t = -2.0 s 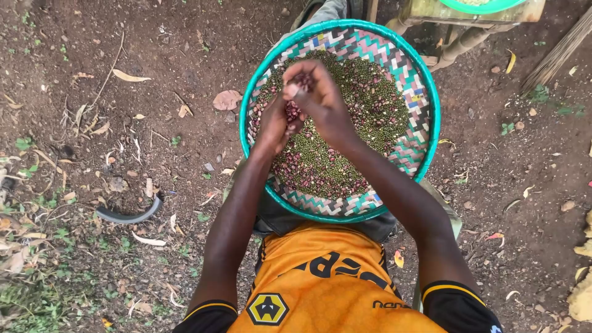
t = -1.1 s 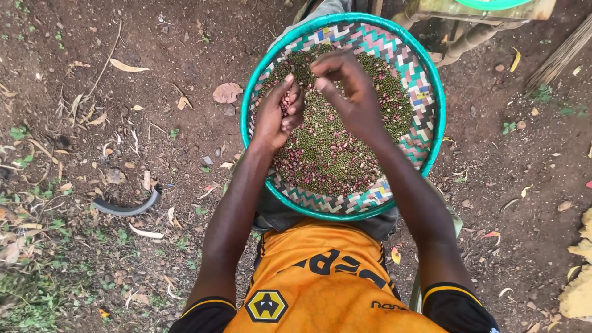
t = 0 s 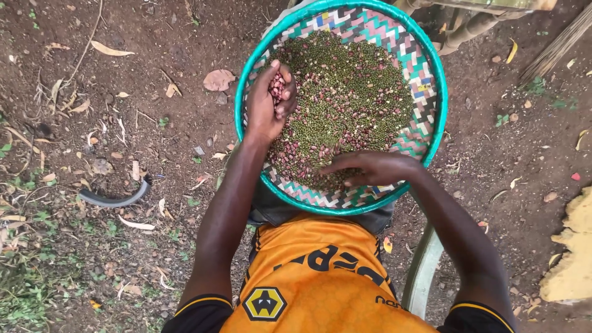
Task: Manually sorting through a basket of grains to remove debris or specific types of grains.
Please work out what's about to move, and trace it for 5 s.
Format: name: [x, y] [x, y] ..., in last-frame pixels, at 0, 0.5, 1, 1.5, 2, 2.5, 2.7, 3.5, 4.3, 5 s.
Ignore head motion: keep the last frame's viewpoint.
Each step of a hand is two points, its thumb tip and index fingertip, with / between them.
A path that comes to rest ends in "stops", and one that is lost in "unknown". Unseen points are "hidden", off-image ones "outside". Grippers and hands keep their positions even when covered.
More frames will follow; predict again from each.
right hand: [346, 183]/[320, 174] [353, 126]/[338, 109] [324, 115]/[319, 100] [344, 89]/[344, 71] [346, 98]/[347, 89] [342, 101]/[343, 88] [338, 107]/[341, 89] [338, 100]/[341, 91] [341, 99]/[342, 94] [342, 99]/[347, 89]

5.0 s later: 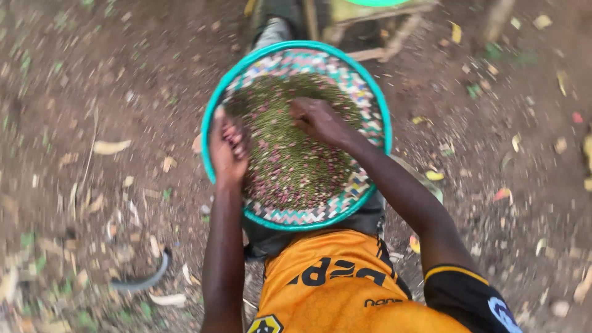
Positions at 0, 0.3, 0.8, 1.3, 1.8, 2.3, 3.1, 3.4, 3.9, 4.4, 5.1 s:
woven basket of grains with teal rim: [297, 135] [297, 135] [307, 140] [292, 144] [293, 162] [281, 185] [296, 172] stops
left hand: [221, 110]/[229, 133] [206, 120]/[216, 138] [146, 122]/[163, 138] [274, 93]/[281, 105] [161, 152]/[178, 162] [158, 167]/[172, 192] [224, 185]/[225, 200] [226, 188]/[232, 203] [225, 191]/[232, 207] [224, 193]/[229, 206] [225, 181]/[233, 195]
right hand: [293, 124]/[294, 115] [299, 130]/[293, 122] [365, 109]/[367, 95] [389, 133]/[387, 133] [378, 157]/[383, 157] [376, 183]/[381, 172] [301, 164]/[296, 162] [302, 169]/[297, 162] [298, 174]/[301, 172] [319, 189]/[310, 188] [313, 193]/[311, 190]

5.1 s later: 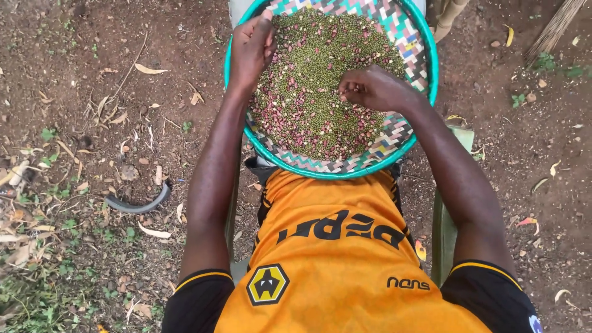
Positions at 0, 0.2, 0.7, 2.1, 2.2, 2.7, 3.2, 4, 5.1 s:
left hand: [266, 17]/[268, 45] [266, 18]/[269, 45] [268, 19]/[267, 46] [283, 29]/[278, 56] stops
right hand: [343, 97]/[341, 95] [345, 90]/[344, 90] [358, 90]/[349, 86] [346, 94]/[343, 92] [344, 94]/[344, 92] [349, 87]/[343, 87] [341, 103]/[337, 98] [342, 90]/[343, 91] [342, 100]/[337, 98]

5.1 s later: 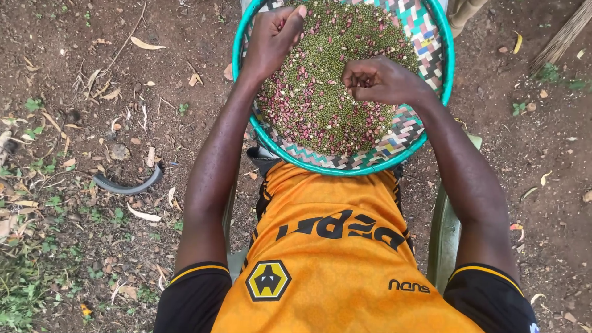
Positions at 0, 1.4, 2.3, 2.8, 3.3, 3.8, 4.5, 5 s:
handful of red beans: hidden hidden [286, 32] [291, 11] outside outside outside hidden
left hand: [302, 13]/[293, 40] [304, 11]/[293, 41] [293, 0]/[289, 30] outside/[301, 2] outside/[352, 3] outside outside outside
right hand: [354, 93]/[349, 90] [364, 83]/[359, 72] [343, 103]/[344, 104] [341, 24]/[332, 39] [343, 4]/[349, 17] outside outside unknown

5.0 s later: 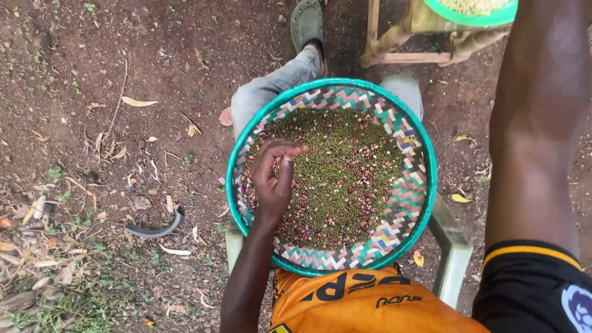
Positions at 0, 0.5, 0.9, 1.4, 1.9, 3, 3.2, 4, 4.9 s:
left hand: [286, 152]/[300, 150] [262, 140]/[276, 136] [258, 147]/[257, 135] [265, 155]/[266, 147] [264, 154]/[267, 148] [244, 154]/[243, 134] [245, 152]/[246, 134] [294, 166]/[297, 150] [292, 169]/[296, 161]

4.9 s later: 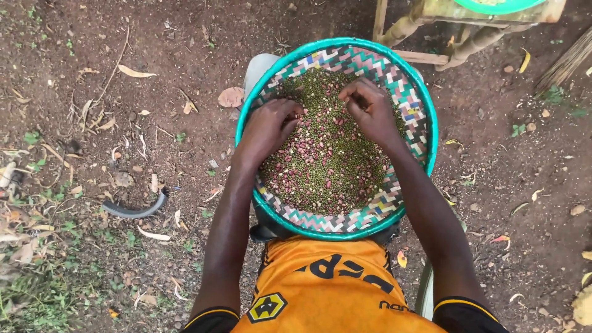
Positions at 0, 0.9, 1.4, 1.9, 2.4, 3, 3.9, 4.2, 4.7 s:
left hand: [298, 123]/[302, 116] [299, 117]/[301, 110] [300, 117]/[301, 111] [300, 116]/[301, 111] [305, 112]/[303, 105] [287, 104]/[305, 97] [259, 88]/[268, 79] stops
right hand: [349, 99]/[342, 100] [338, 125]/[337, 119] [337, 122]/[338, 120] [344, 108]/[343, 102] [350, 104]/[346, 90] [335, 108]/[327, 97] [342, 135]/[337, 119] [343, 126]/[341, 122] [349, 114]/[349, 110]

